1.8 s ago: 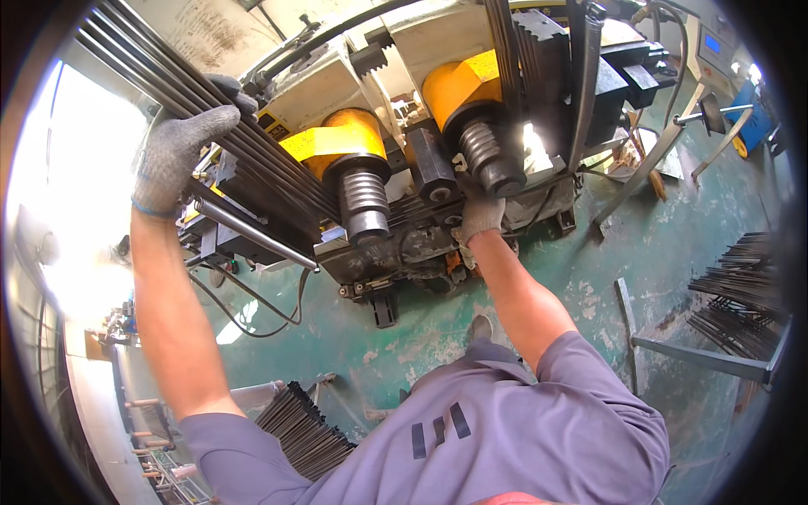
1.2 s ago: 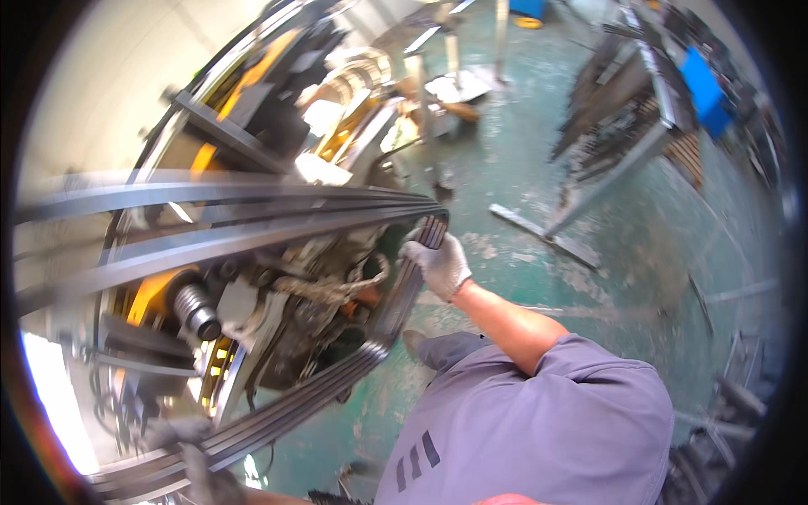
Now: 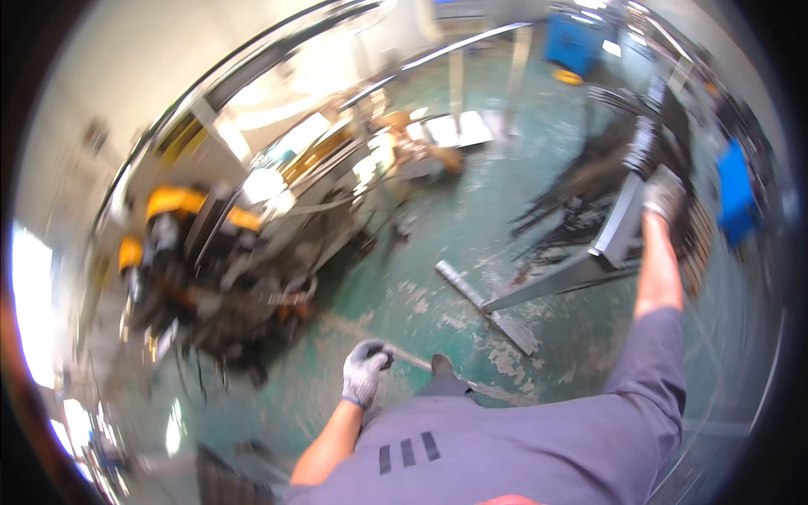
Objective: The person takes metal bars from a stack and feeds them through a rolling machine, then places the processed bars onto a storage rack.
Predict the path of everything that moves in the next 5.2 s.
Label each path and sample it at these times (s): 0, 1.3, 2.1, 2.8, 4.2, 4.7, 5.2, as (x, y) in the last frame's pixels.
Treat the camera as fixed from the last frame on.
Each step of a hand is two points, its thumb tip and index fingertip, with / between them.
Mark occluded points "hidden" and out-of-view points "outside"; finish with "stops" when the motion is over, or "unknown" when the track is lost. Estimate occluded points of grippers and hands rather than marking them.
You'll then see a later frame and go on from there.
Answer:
bundle of metal bars: hidden hidden hidden outside (163, 440) (186, 403) (192, 399)
left hand: (384, 355)/(385, 345) outside outside outside (139, 484)/(138, 470) (179, 431)/(179, 429) (193, 427)/(204, 414)
right hand: (662, 168)/(660, 176) (262, 492)/(245, 481) (259, 496)/(260, 494) (227, 494)/(228, 479) (244, 291)/(239, 292) (211, 303)/(212, 305) (183, 297)/(181, 297)

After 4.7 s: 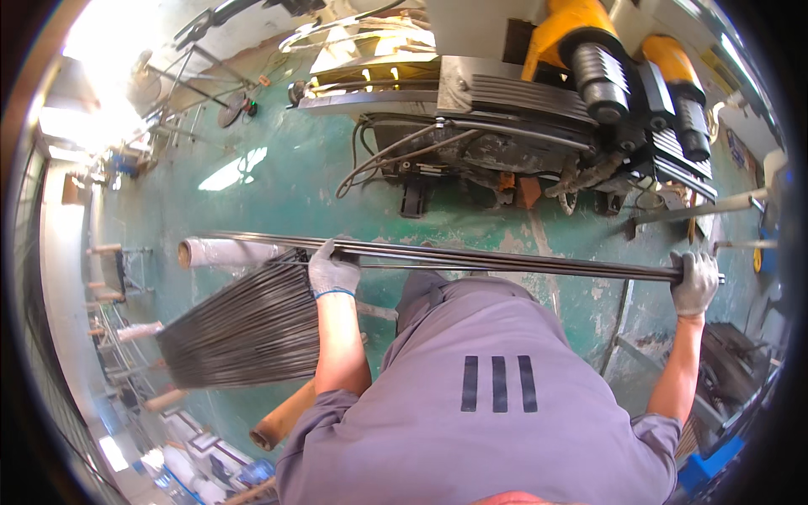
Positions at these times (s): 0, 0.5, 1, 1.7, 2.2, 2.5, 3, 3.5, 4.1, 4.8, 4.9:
bundle of metal bars: (467, 260) (475, 253) (488, 245) (518, 239) (496, 167) (526, 135) (541, 124) (544, 121) (554, 108) (531, 113) (508, 113)
left hand: (331, 239)/(332, 236) (351, 241)/(376, 230) (337, 235)/(352, 223) (229, 209)/(236, 211) (226, 131)/(242, 114) (268, 107)/(278, 105) (366, 88)/(379, 90) (374, 78)/(396, 77) (376, 80)/(393, 78) (395, 78)/(412, 76) (401, 80)/(413, 79)
right hand: (680, 253)/(686, 263) (693, 232)/(701, 242) (691, 228)/(699, 235) (697, 248)/(701, 238) (631, 192)/(633, 184) (634, 144)/(632, 143) (599, 140)/(598, 128) (594, 138)/(593, 131) (600, 190)/(584, 189) (578, 204)/(567, 210) (577, 201)/(567, 206)

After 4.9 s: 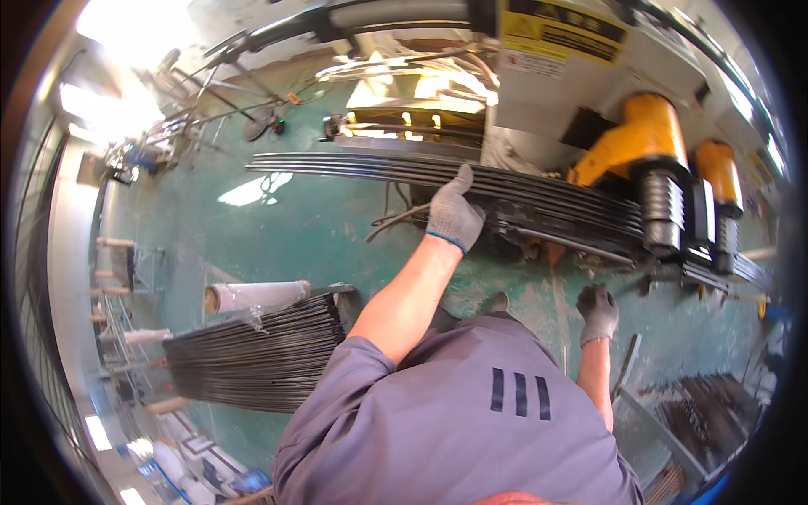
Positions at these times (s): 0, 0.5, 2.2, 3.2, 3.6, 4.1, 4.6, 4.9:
bundle of metal bars: (555, 202) (430, 179) (608, 210) (608, 210) (608, 210) (664, 221) (669, 218) (681, 232)
left hand: (458, 164)/(469, 161) (243, 177)/(254, 170) (375, 240)/(380, 227) (450, 243)/(459, 242) (413, 183)/(436, 182) (431, 116)/(441, 106) outside unknown
right hand: (604, 284)/(594, 286) (554, 352)/(551, 353) (584, 316)/(581, 322) (569, 364)/(564, 371) (637, 278)/(637, 273) (684, 242)/(676, 229) (682, 215)/(675, 205) (691, 211)/(689, 202)

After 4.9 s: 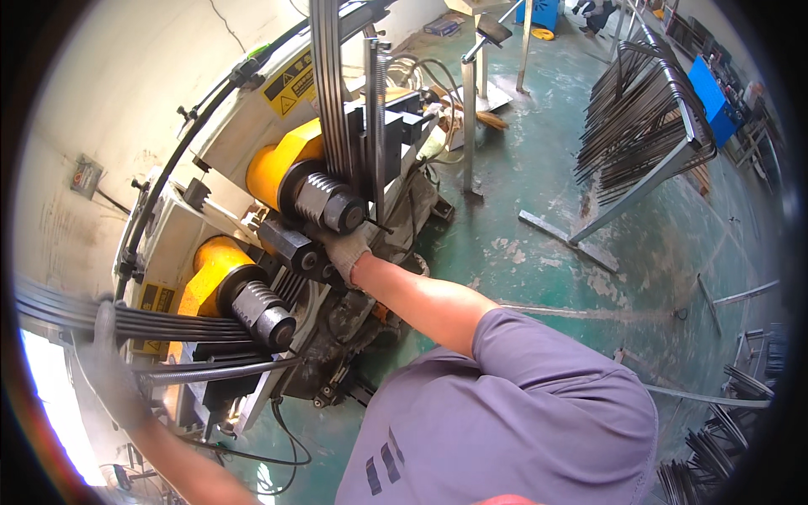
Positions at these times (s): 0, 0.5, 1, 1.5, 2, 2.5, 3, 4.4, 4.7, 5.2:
bundle of metal bars: (293, 283) (293, 287) (289, 289) (284, 295) (295, 290) (293, 289) (292, 288) (707, 193) (704, 132) (680, 105)
left hand: (100, 303)/(104, 295) (111, 253)/(117, 247) (95, 225)/(91, 215) (86, 264)/(83, 232) (104, 258)/(104, 250) (107, 281)/(102, 262) (110, 284)/(101, 262) (579, 312)/(574, 294) (633, 237)/(626, 234) (682, 149)/(673, 143)
right hand: (310, 226)/(315, 213) (308, 225)/(312, 214) (314, 225)/(318, 210) (313, 224)/(316, 213) (321, 226)/(322, 217) (320, 237)/(322, 227) (319, 236)/(321, 227) (697, 162)/(698, 161) (695, 126)/(696, 111) (682, 94)/(678, 79)

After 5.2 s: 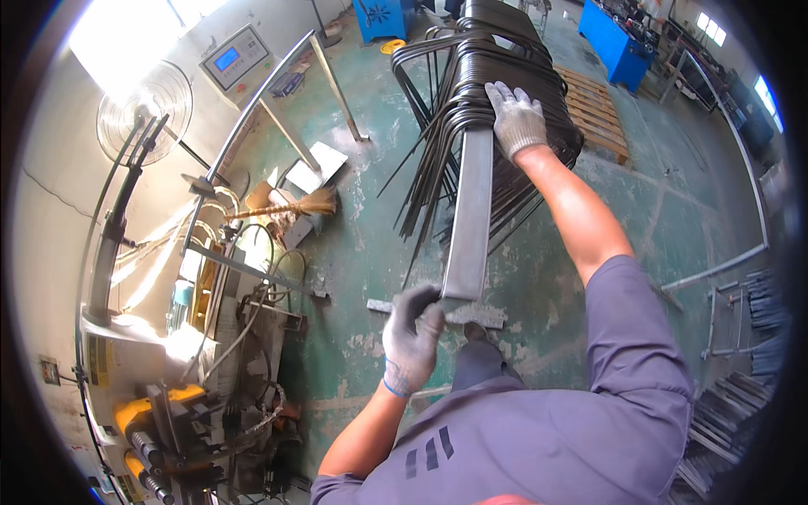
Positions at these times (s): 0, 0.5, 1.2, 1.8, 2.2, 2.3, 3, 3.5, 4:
bundle of metal bars: (511, 124) (491, 38) hidden hidden hidden hidden hidden hidden hidden
left hand: (437, 308)/(427, 289) (479, 300)/(454, 274) (379, 447)/(372, 439) outside outside outside outside outside outside
right hand: (505, 106)/(492, 80) (493, 33)/(494, 30) (472, 332)/(472, 325) (337, 431)/(332, 420) outside outside outside outside outside

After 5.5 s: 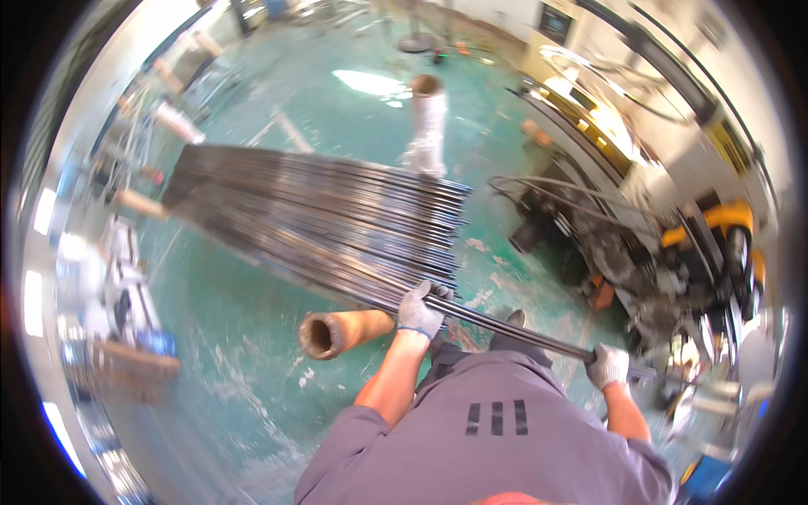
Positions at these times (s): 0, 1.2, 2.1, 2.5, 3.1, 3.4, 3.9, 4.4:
bundle of metal bars: (398, 290) (684, 246) (695, 249) (694, 246) (692, 241) (680, 211) (659, 212) (662, 201)
left hand: (429, 281)/(432, 285) (602, 122)/(601, 123) (637, 143)/(645, 151) (654, 162)/(657, 169) (659, 168)/(659, 174) (636, 140)/(641, 148) (494, 46)/(502, 55) (502, 46)/(511, 55)
right hand: (591, 357)/(598, 358) (716, 311)/(712, 312) (713, 284)/(705, 280) (710, 291)/(703, 288) (681, 322)/(676, 315) (663, 325)/(658, 322) (618, 353)/(611, 354) (624, 333)/(619, 335)

